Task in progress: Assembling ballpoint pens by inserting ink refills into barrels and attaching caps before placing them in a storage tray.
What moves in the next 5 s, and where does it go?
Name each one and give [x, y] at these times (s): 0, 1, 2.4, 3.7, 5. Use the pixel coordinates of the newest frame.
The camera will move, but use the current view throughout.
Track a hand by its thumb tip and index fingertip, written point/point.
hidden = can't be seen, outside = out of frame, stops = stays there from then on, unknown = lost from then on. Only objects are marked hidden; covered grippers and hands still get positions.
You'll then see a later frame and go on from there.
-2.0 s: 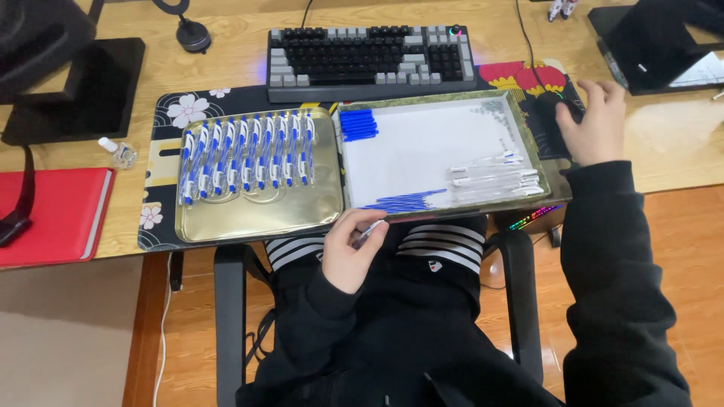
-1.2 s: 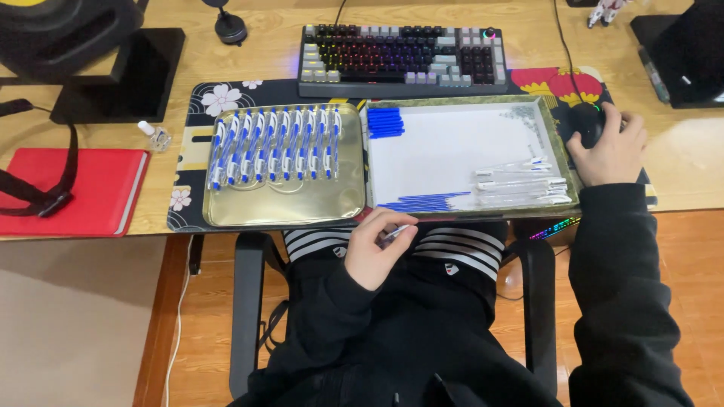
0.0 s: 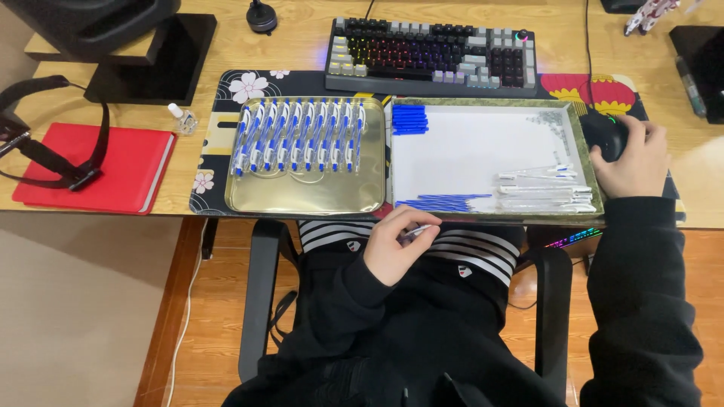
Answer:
blue pen cap: hidden hidden [416, 141] [432, 209] [431, 213]
left hand: [434, 229]/[438, 225] [426, 226]/[433, 215] [429, 229]/[437, 220] [421, 218]/[421, 210] [425, 222]/[426, 211]
right hand: [598, 147]/[622, 117] [425, 176]/[423, 171] [415, 143]/[414, 139] [437, 208]/[427, 205] [437, 215]/[436, 203]

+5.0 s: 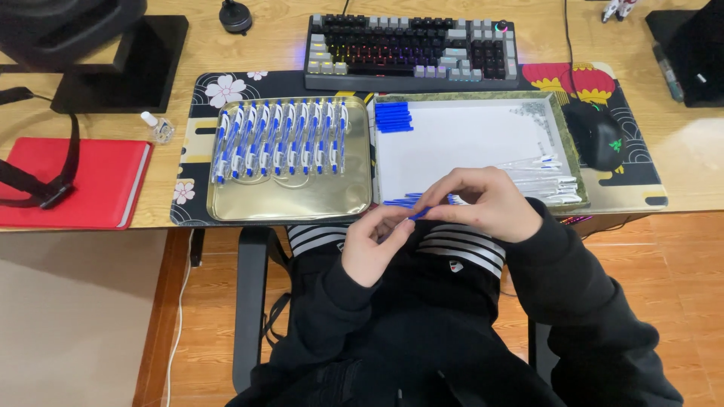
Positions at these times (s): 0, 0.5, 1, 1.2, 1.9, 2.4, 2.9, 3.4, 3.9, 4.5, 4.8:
clear pen barrel with white clip: [390, 230] [400, 224] [383, 235] [379, 236] [377, 244] [378, 243] [367, 244] [370, 245] [364, 245] [331, 180] [345, 183]
blue pen cap: [419, 214] [415, 217] [378, 201] [354, 206] [352, 205] [351, 204] [335, 211] [339, 207] [335, 205] [309, 200] hidden
black computer mouse: [595, 135] [595, 135] [595, 135] [598, 125] [600, 121] [614, 120] [599, 117] [596, 119] stops
left hand: [413, 222]/[414, 210] [413, 223]/[417, 212] [380, 206]/[392, 211] [348, 198]/[371, 228] [348, 200]/[352, 221] [345, 192]/[355, 217] [337, 198]/[346, 225] [337, 196]/[352, 216] [330, 192]/[345, 213] [332, 187]/[330, 181] [350, 190]/[342, 181]
right hand: [425, 215]/[423, 203] [415, 219]/[416, 213] [601, 91]/[598, 74] [592, 107]/[613, 88] [586, 125]/[605, 103] [598, 120]/[620, 105] [591, 123]/[617, 96] [587, 121]/[609, 100] stops

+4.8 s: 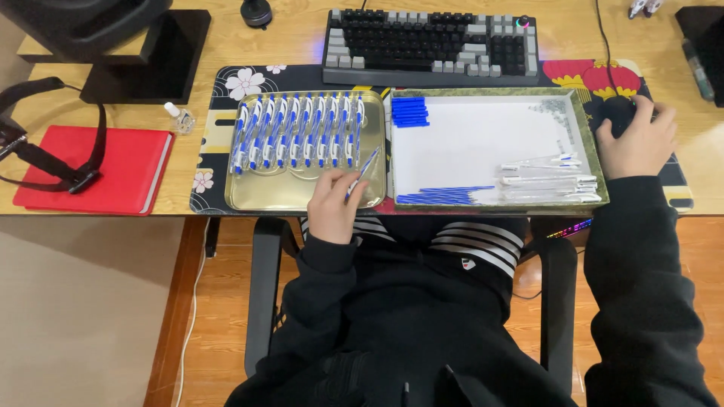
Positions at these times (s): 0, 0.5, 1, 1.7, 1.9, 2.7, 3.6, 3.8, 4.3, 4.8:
clear pen barrel with white clip: [361, 175] [373, 160] [376, 135] [368, 128] [366, 126] [367, 124] [364, 134] stops
clear pen barrel with white clip: hidden hidden hidden hidden hidden [530, 164] [442, 234] [443, 238] [443, 245] [442, 246]
black computer mouse: [618, 118] [618, 117] [620, 117] [622, 118] [629, 131] stops
left hand: [365, 183]/[358, 174] [367, 184]/[366, 171] [371, 167]/[369, 160] [380, 154]/[363, 141] [380, 153]/[362, 136] [379, 150]/[361, 129] [425, 225]/[424, 212] [427, 226]/[428, 214] stops
right hand: [610, 122]/[634, 101] [610, 122]/[635, 101] [610, 121]/[636, 100] [612, 117]/[640, 99] [632, 102]/[655, 87] [528, 168]/[527, 160] [503, 140]/[507, 132] [542, 124]/[555, 113] [557, 110]/[560, 109] [561, 109]/[557, 103]

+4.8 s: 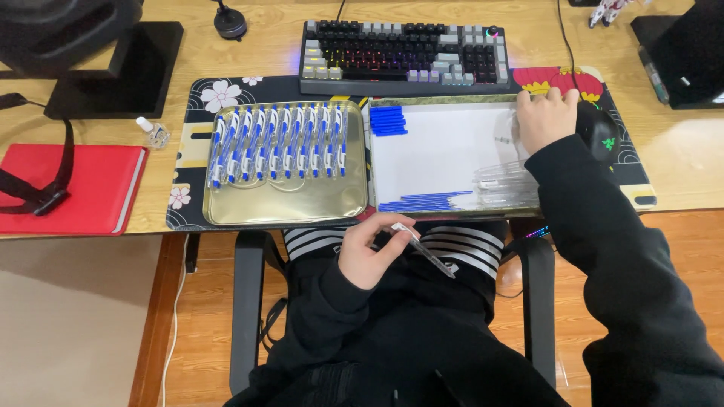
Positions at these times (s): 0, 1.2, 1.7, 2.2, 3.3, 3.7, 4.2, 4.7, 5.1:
clear pen barrel with white clip: [424, 250] [411, 254] [384, 228] [402, 230] [391, 223] [380, 224] [385, 225] [377, 221] [378, 221]
small metal spring: hidden [502, 123] [495, 123] [419, 219] hidden hidden hidden hidden hidden
thin blue ink refill: hidden hidden hidden hidden [406, 202] [408, 168] [422, 188] [432, 182] [402, 204]
left hand: [411, 231]/[414, 221] [406, 230]/[410, 224] [401, 228]/[400, 214] [416, 230]/[417, 217] [407, 221]/[407, 212] [396, 213]/[406, 202] [405, 217]/[406, 207] [398, 213]/[397, 207] [402, 214]/[396, 201]
right hand: [532, 113]/[528, 107] [509, 135]/[512, 134] [498, 131]/[496, 121] [428, 222]/[418, 215] [404, 200]/[405, 199] [415, 172]/[407, 167] [422, 182]/[413, 151] [444, 170]/[446, 148] [420, 198]/[413, 181]

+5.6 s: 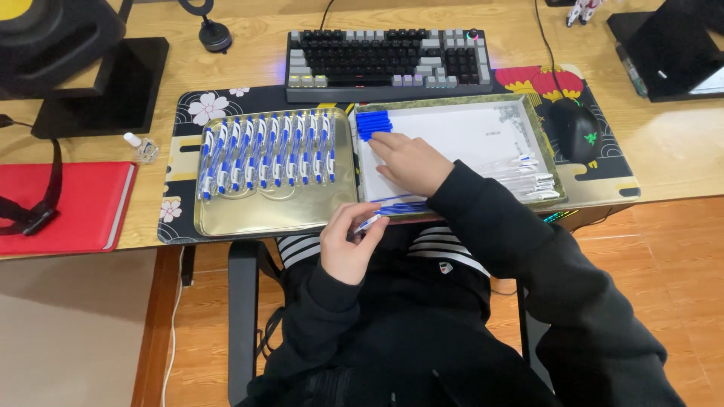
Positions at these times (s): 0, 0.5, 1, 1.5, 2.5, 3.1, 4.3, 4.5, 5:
clear pen barrel with white clip: [365, 225] [361, 227] [363, 227] [360, 226] [364, 228] [366, 231] [352, 248] stops
blue pen cap: hidden [375, 138] [374, 138] [383, 209] [387, 213] [382, 219] [324, 213] stops
black computer mouse: [575, 130] [575, 130] [575, 130] [575, 130] [575, 130] [575, 130] [561, 120] stops
left hand: [388, 219]/[380, 207] [385, 219]/[381, 210] [384, 219]/[382, 211] [378, 215]/[375, 204] [386, 221]/[382, 209] [386, 223]/[382, 211] [320, 202]/[331, 232] [312, 203]/[329, 237] [317, 203]/[331, 228]
right hand: [380, 166]/[369, 145] [378, 166]/[369, 148] [391, 155]/[378, 147] [381, 195]/[374, 185] [394, 207]/[393, 199] [387, 217]/[383, 218] [557, 126]/[574, 100] [551, 127]/[578, 98] [557, 129]/[583, 104]

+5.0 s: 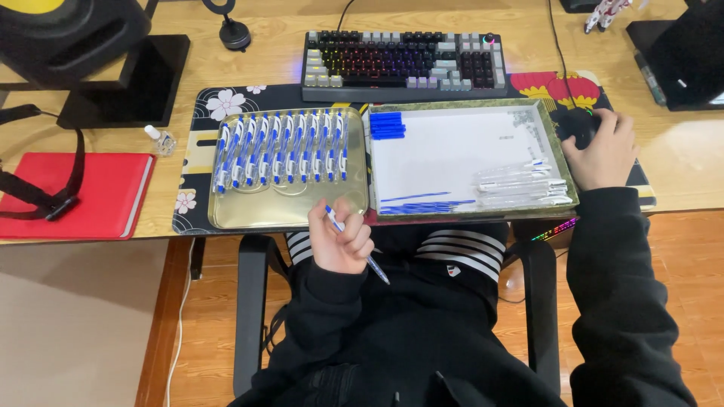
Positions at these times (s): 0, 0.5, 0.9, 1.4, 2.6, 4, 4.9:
clear pen barrel with white clip: [359, 245] [370, 250] [368, 248] [370, 250] [368, 248] [371, 245] [389, 238]
blue pen cap: [329, 209] [342, 213] [339, 211] [342, 213] [338, 213] [343, 208] [374, 199]
left hand: [327, 200]/[340, 226] [342, 201]/[352, 226] [338, 200]/[351, 222] [341, 200]/[355, 221] [336, 198]/[356, 217] [336, 198]/[358, 213] [374, 203]/[404, 206]

